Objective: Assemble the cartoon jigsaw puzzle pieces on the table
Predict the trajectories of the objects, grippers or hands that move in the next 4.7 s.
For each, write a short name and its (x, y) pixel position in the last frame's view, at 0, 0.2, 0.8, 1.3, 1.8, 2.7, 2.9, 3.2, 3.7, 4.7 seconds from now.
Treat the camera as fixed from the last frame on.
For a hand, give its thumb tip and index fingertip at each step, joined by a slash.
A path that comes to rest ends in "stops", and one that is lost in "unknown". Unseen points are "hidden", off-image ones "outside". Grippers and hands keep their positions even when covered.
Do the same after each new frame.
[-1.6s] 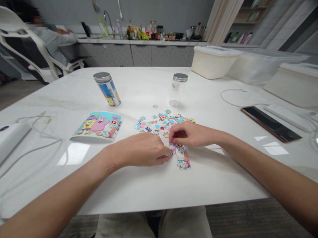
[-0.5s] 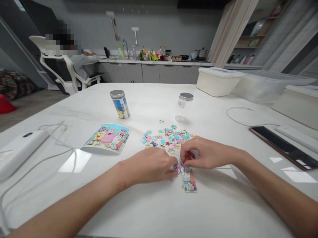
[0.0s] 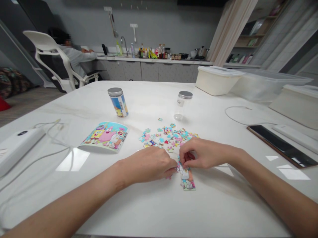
left hand: (170, 169)/(164, 173) (170, 168)/(168, 171) (171, 168)/(168, 172) (165, 159)/(159, 164) (164, 165)/(162, 167) (167, 164)/(162, 166) (171, 170)/(166, 171) (174, 171)/(173, 167) (172, 171)/(174, 165) (173, 182)/(181, 178)
right hand: (187, 166)/(185, 170) (186, 166)/(185, 170) (186, 167)/(185, 169) (186, 166)/(185, 169) (187, 166)/(185, 169) (183, 148)/(192, 154) (187, 157)/(194, 165) (185, 164)/(195, 172) (184, 166)/(195, 173) (187, 144)/(191, 153)

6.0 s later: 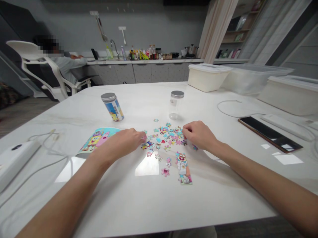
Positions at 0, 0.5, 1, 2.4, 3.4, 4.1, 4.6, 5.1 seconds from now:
plain pink puzzle piece: (144, 141) (143, 141) (154, 147) (175, 164) (177, 166) stops
left hand: (143, 138)/(140, 143) (146, 141)/(143, 141) (155, 148)/(152, 150) (171, 168)/(173, 172) (175, 169)/(174, 165) (174, 169)/(173, 169) (175, 168)/(174, 167) (169, 170)/(167, 164)
right hand: (185, 132)/(190, 140) (185, 133)/(189, 141) (184, 133)/(190, 140) (187, 155)/(195, 156) (186, 156)/(194, 158) (184, 155)/(194, 157) stops

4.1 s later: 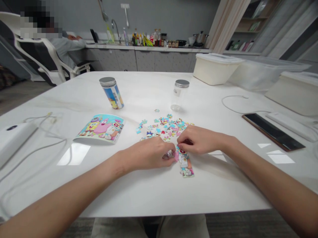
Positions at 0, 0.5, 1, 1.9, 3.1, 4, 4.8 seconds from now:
left hand: (172, 159)/(171, 159) (173, 159)/(173, 157) (167, 160)/(166, 154) (168, 160)/(170, 156) (166, 158)/(167, 155) (173, 157)/(169, 156) (169, 158)/(173, 156)
right hand: (184, 147)/(193, 149) (184, 147)/(193, 150) (183, 145)/(192, 150) (182, 145)/(189, 152) (182, 145)/(189, 151) (183, 148)/(191, 156) (182, 154)/(196, 160)

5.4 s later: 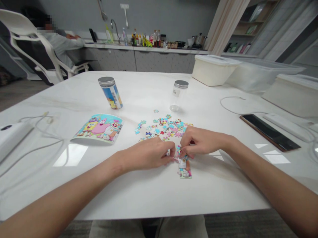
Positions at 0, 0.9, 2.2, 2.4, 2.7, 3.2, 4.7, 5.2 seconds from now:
plain pink puzzle piece: (177, 160) (140, 144) (138, 151) stops
left hand: (171, 160)/(172, 159) (139, 141)/(137, 142) (148, 139)/(144, 136) (146, 139)/(145, 140) (158, 136)/(158, 123) (161, 134)/(161, 122) (156, 124)/(158, 124) (155, 123)/(156, 121)
right hand: (182, 153)/(194, 160) (186, 120)/(187, 131) (176, 128)/(169, 123) (181, 122)/(176, 120) (175, 126)/(167, 120) (171, 133)/(160, 125) (174, 125)/(166, 125) (176, 120)/(171, 122)

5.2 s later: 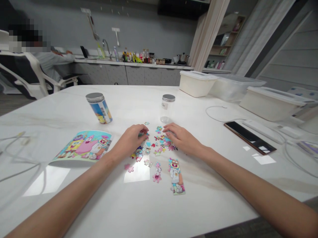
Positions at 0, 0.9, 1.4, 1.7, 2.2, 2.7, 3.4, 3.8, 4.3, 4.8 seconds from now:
left hand: (147, 136)/(148, 134) (155, 150)/(158, 145) (155, 153)/(159, 148) (155, 151)/(158, 148) (154, 151)/(159, 147) (154, 150)/(156, 145) (117, 139)/(120, 143) (119, 141)/(123, 144) (122, 142)/(123, 146) (122, 142)/(124, 145)
right hand: (166, 132)/(162, 134) (175, 127)/(168, 123) (176, 127)/(170, 129) (180, 130)/(169, 129) (179, 130)/(171, 135) (184, 127)/(175, 130) (184, 121)/(183, 125) (184, 129)/(177, 130) (180, 130)/(178, 131) (178, 132)/(177, 131)

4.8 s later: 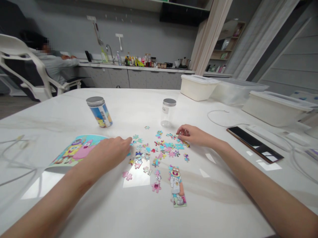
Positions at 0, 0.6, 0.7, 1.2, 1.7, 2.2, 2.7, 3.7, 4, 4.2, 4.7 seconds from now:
pink patterned puzzle piece: (172, 154) (172, 154) (171, 153) (171, 157) (172, 155) (169, 162) (169, 166) (168, 173) (167, 169) (165, 166) (166, 169)
left hand: (122, 147)/(123, 150) (130, 146)/(125, 150) (130, 146)/(126, 150) (130, 146)/(125, 150) (139, 152)/(136, 154) (157, 176)/(154, 168) (154, 170)/(152, 170) (158, 177)/(159, 184) (161, 175)/(160, 166) (160, 168)/(159, 160) (152, 167)/(159, 171)
right hand: (179, 137)/(178, 136) (172, 150)/(169, 149) (171, 153)/(168, 151) (174, 152)/(171, 152) (171, 153)/(169, 154) (168, 162)/(168, 162) (168, 165)/(164, 165) (168, 173)/(162, 171) (169, 170)/(163, 166) (168, 168)/(165, 160) (167, 168)/(164, 160)

